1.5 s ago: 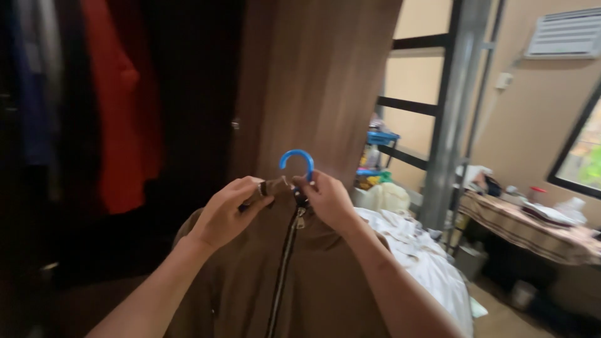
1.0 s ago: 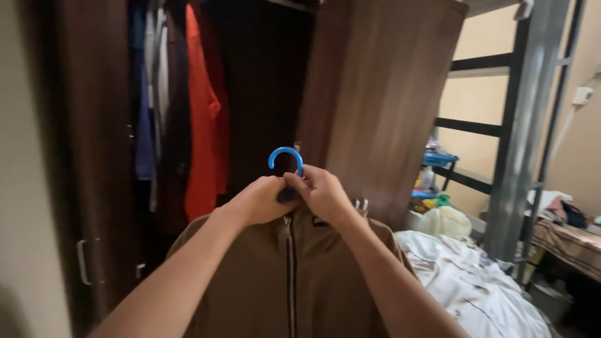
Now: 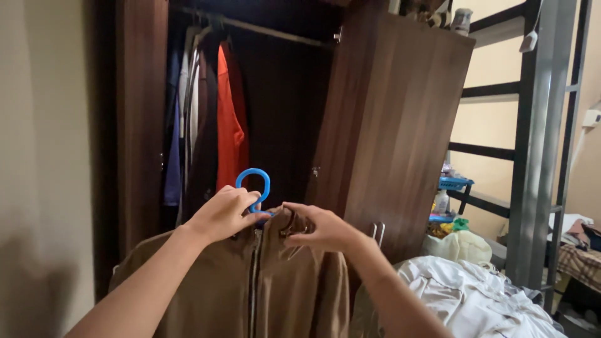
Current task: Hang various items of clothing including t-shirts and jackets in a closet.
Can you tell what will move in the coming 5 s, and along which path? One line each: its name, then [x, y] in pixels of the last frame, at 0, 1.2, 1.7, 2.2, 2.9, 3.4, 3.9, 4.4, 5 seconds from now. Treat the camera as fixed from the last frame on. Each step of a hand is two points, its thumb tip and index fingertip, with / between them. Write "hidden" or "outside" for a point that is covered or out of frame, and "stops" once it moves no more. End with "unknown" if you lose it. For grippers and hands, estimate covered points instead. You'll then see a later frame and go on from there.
brown zip jacket on blue hanger: [254, 280] [290, 204] [322, 171] [313, 148] [285, 118] [267, 99] [260, 84] [243, 85] [235, 93]
left hand: [268, 218]/[252, 211] [310, 126]/[301, 134] [323, 100]/[320, 107] [303, 80]/[279, 74] [295, 53]/[287, 55] [280, 28]/[275, 35] [270, 20]/[263, 15] [244, 19]/[239, 25] [234, 54]/[222, 35]
right hand: [287, 244]/[286, 201] [297, 154]/[310, 144] [320, 117]/[327, 92] [306, 101]/[316, 75] [300, 72]/[302, 63] [272, 38]/[277, 34] [266, 31]/[271, 24] [231, 31]/[243, 25] [228, 66]/[223, 57]

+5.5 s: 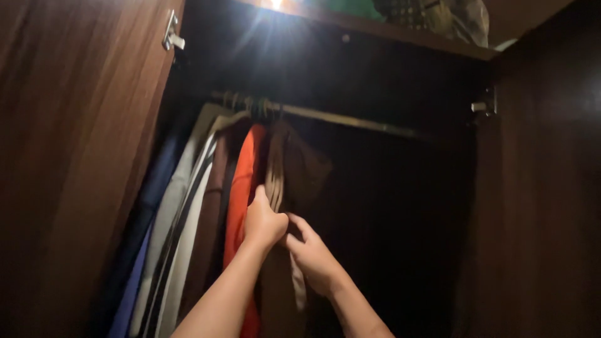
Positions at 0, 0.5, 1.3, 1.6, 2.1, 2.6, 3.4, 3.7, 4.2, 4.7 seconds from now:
brown zip jacket on blue hanger: [284, 211] [283, 253] [286, 314] stops
left hand: [276, 215]/[261, 184] [275, 279]/[263, 249] outside outside outside unknown
right hand: [279, 232]/[284, 217] [309, 275]/[297, 265] outside outside outside unknown

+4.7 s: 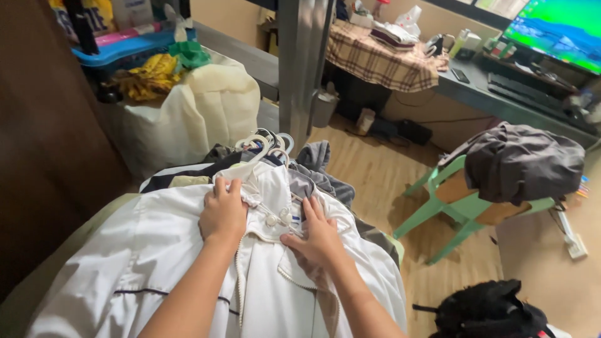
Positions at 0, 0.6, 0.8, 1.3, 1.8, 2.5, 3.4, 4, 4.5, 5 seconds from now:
white jacket on beige hanger: [258, 277] [254, 279] [256, 280] [271, 310] outside hidden hidden hidden hidden hidden
left hand: [245, 204]/[239, 184] [249, 199]/[243, 173] [248, 199]/[247, 173] [241, 187]/[241, 169] [192, 220]/[211, 176] unknown
right hand: [283, 242]/[308, 199] [293, 233]/[317, 193] [303, 208]/[323, 195] [327, 193]/[334, 179] [353, 180]/[339, 172] outside unknown

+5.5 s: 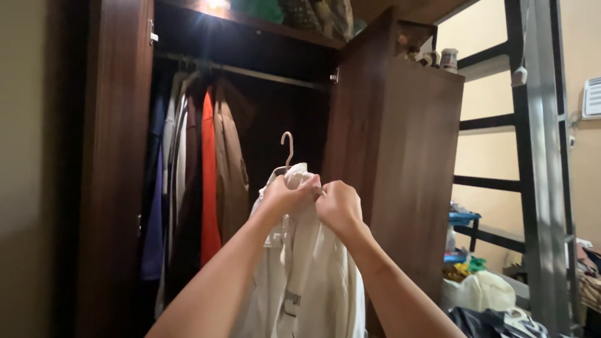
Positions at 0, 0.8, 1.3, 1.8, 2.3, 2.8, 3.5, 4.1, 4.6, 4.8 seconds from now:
white jacket on beige hanger: [305, 272] [299, 188] [286, 171] [277, 144] [273, 124] [271, 132] [254, 145] [258, 170] [259, 186] [259, 186]
left hand: [318, 179]/[303, 188] [312, 117]/[302, 123] [287, 107]/[289, 107] [286, 80]/[287, 84] [280, 73]/[280, 73] [273, 80]/[269, 82] [257, 101]/[254, 109] [259, 138]/[240, 134] [281, 166]/[256, 166] [290, 180]/[265, 182]
right hand: [320, 195]/[318, 200] [307, 125]/[308, 125] [284, 124]/[289, 128] [286, 94]/[287, 99] [284, 82]/[282, 81] [269, 89]/[272, 91] [246, 116]/[243, 111] [266, 143]/[268, 139] [294, 161]/[297, 166] [304, 177]/[307, 182]

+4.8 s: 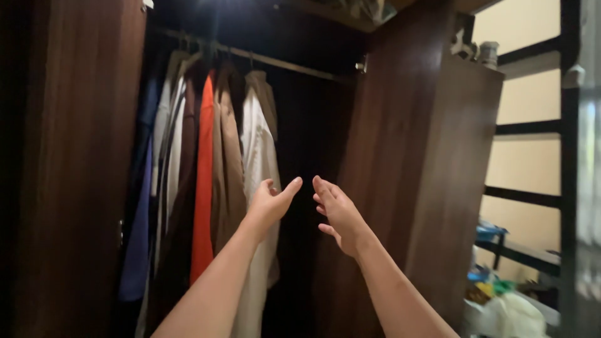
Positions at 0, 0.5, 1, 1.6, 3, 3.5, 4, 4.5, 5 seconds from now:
left hand: [298, 180]/[267, 181] [329, 253]/[293, 252] outside outside outside outside outside outside outside
right hand: [318, 179]/[319, 183] [358, 251]/[356, 249] outside outside outside outside outside outside outside

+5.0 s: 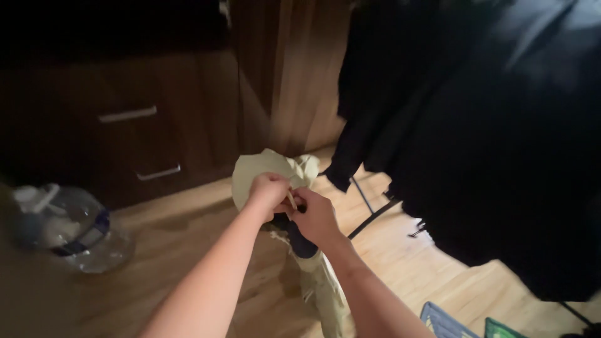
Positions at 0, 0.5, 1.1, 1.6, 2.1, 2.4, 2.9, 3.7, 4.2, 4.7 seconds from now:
olive hooded jacket on yellow hanger: [300, 239] [313, 243] [311, 164] [330, 83] [326, 27] outside outside outside outside outside
left hand: [286, 184]/[287, 182] [316, 133]/[318, 137] [283, 54]/outside outside outside outside unknown
right hand: [288, 210]/[292, 194] [311, 162]/[318, 152] [328, 18]/[330, 1] outside outside outside outside unknown

